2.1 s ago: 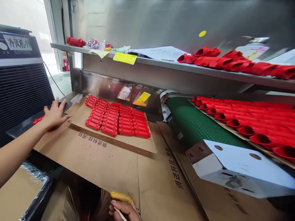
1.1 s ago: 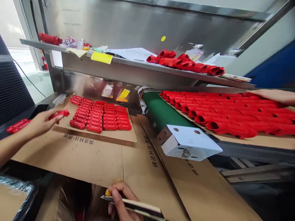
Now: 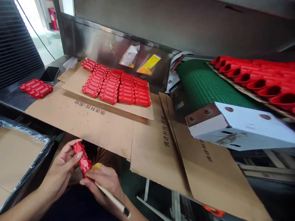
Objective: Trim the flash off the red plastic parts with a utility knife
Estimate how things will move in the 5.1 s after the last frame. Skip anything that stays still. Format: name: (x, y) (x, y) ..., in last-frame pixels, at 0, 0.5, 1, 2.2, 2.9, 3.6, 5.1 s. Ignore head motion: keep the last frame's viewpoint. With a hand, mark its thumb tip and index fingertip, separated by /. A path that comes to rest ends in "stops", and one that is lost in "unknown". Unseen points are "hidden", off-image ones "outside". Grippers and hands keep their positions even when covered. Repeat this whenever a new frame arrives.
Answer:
utility knife: (110, 196) (114, 188) (109, 202) (109, 206) (115, 177) (119, 160) (107, 201)
red plastic part: (83, 158) (81, 162) (77, 156) (79, 163) (78, 162) (79, 168) (75, 160)
left hand: (82, 150)/(80, 140) (79, 152)/(82, 143) (76, 150)/(78, 142) (83, 151)/(90, 149) (81, 150)/(87, 147) (82, 154)/(90, 151) (83, 161)/(77, 158)
right hand: (82, 183)/(84, 180) (86, 175)/(87, 175) (92, 187)/(87, 177) (84, 190)/(78, 184) unknown

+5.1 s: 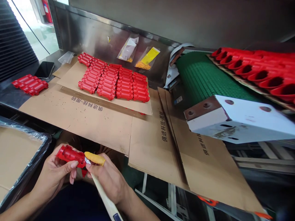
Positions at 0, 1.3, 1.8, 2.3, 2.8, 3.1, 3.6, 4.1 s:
utility knife: (105, 196) (106, 194) (111, 194) (98, 197) (104, 197) (124, 188) (125, 180) (123, 174)
red plastic part: (72, 157) (71, 160) (71, 160) (71, 163) (74, 157) (75, 159) (77, 159) (77, 159)
left hand: (80, 158)/(75, 155) (80, 162)/(72, 152) (79, 163)/(72, 152) (78, 164)/(74, 154) (83, 162)/(77, 152) (81, 161)/(76, 150) (78, 160)/(77, 145) (77, 160)/(80, 144)
right hand: (91, 173)/(87, 168) (96, 165)/(91, 156) (94, 173)/(89, 164) (90, 173)/(85, 163) (97, 169)/(90, 160) (104, 167)/(101, 159) (104, 161)/(99, 158) (105, 157)/(100, 155)

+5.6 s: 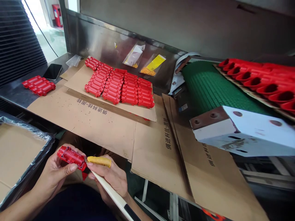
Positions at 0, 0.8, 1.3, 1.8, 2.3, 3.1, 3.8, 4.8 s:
utility knife: (113, 195) (116, 196) (118, 196) (122, 179) (121, 193) (106, 197) (110, 197) (116, 161)
red plastic part: (72, 158) (72, 159) (72, 161) (78, 159) (82, 162) (79, 160) (78, 162) (81, 160)
left hand: (78, 161)/(76, 151) (77, 163)/(76, 153) (79, 163)/(75, 152) (80, 160)/(74, 141) (78, 161)/(77, 146) (80, 165)/(78, 149) (80, 165)/(78, 150) (78, 164)/(77, 152)
right hand: (92, 174)/(88, 165) (94, 176)/(91, 169) (94, 178)/(91, 172) (96, 168)/(94, 164) (97, 172)/(95, 164) (91, 175)/(87, 166) (90, 174)/(87, 167) (96, 158)/(95, 163)

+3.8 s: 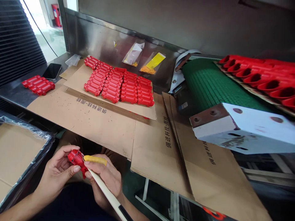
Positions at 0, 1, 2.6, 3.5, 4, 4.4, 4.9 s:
utility knife: (108, 195) (115, 160) (139, 156) (123, 177) (118, 180) (112, 206) (112, 206)
red plastic part: (77, 160) (79, 158) (54, 91) stops
red plastic part: (90, 64) (90, 64) (75, 63) (86, 164) (84, 163) (77, 156) (79, 158)
left hand: (79, 163)/(77, 149) (77, 162)/(77, 151) (81, 66)/(77, 64) (77, 160)/(76, 163) (78, 156)/(76, 154) (78, 152)/(77, 140) (78, 152)/(78, 142)
right hand: (90, 172)/(86, 165) (95, 157)/(95, 161) (119, 142)/(113, 150) (99, 162)/(99, 170) (94, 168)/(94, 173) (87, 184)/(89, 173) (90, 185)/(86, 180)

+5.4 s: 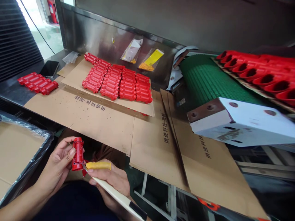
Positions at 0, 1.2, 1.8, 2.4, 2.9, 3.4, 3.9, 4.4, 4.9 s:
utility knife: (118, 196) (111, 193) (110, 192) (112, 194) (105, 195) (118, 190) (116, 193) (116, 156) (122, 195)
red plastic part: (78, 153) (81, 157) (81, 157) (82, 158) (81, 156) (86, 163) (86, 162) (83, 170) (77, 155)
left hand: (77, 147)/(77, 139) (86, 162)/(81, 159) (87, 162)/(82, 159) (86, 162)/(82, 159) (87, 162)/(82, 159) (86, 161)/(83, 157) (88, 162)/(83, 156) (80, 155)/(90, 150) (80, 156)/(80, 147)
right hand: (91, 180)/(88, 173) (92, 170)/(89, 164) (94, 170)/(90, 164) (94, 171)/(90, 165) (92, 170)/(89, 166) (95, 168)/(92, 162) (95, 168)/(92, 163) (98, 156)/(97, 160) (99, 173)/(96, 161)

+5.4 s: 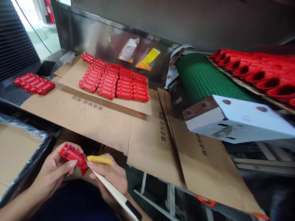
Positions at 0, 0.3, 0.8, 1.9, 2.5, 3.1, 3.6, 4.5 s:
utility knife: (116, 195) (117, 195) (117, 196) (119, 165) (124, 184) (111, 199) (118, 184) (111, 193)
red plastic part: (74, 156) (74, 157) (72, 157) (78, 157) (75, 152) (76, 153) (81, 159) (82, 162)
left hand: (77, 158)/(78, 149) (77, 159)/(78, 150) (76, 157)/(76, 150) (79, 158)/(76, 144) (74, 153)/(72, 137) (74, 149)/(77, 136) (77, 156)/(78, 146) (83, 162)/(81, 151)
right hand: (93, 173)/(88, 165) (93, 173)/(88, 164) (93, 174)/(89, 166) (96, 159)/(93, 156) (104, 189)/(95, 190) (87, 181)/(83, 174) (97, 169)/(93, 160) (92, 171)/(88, 162)

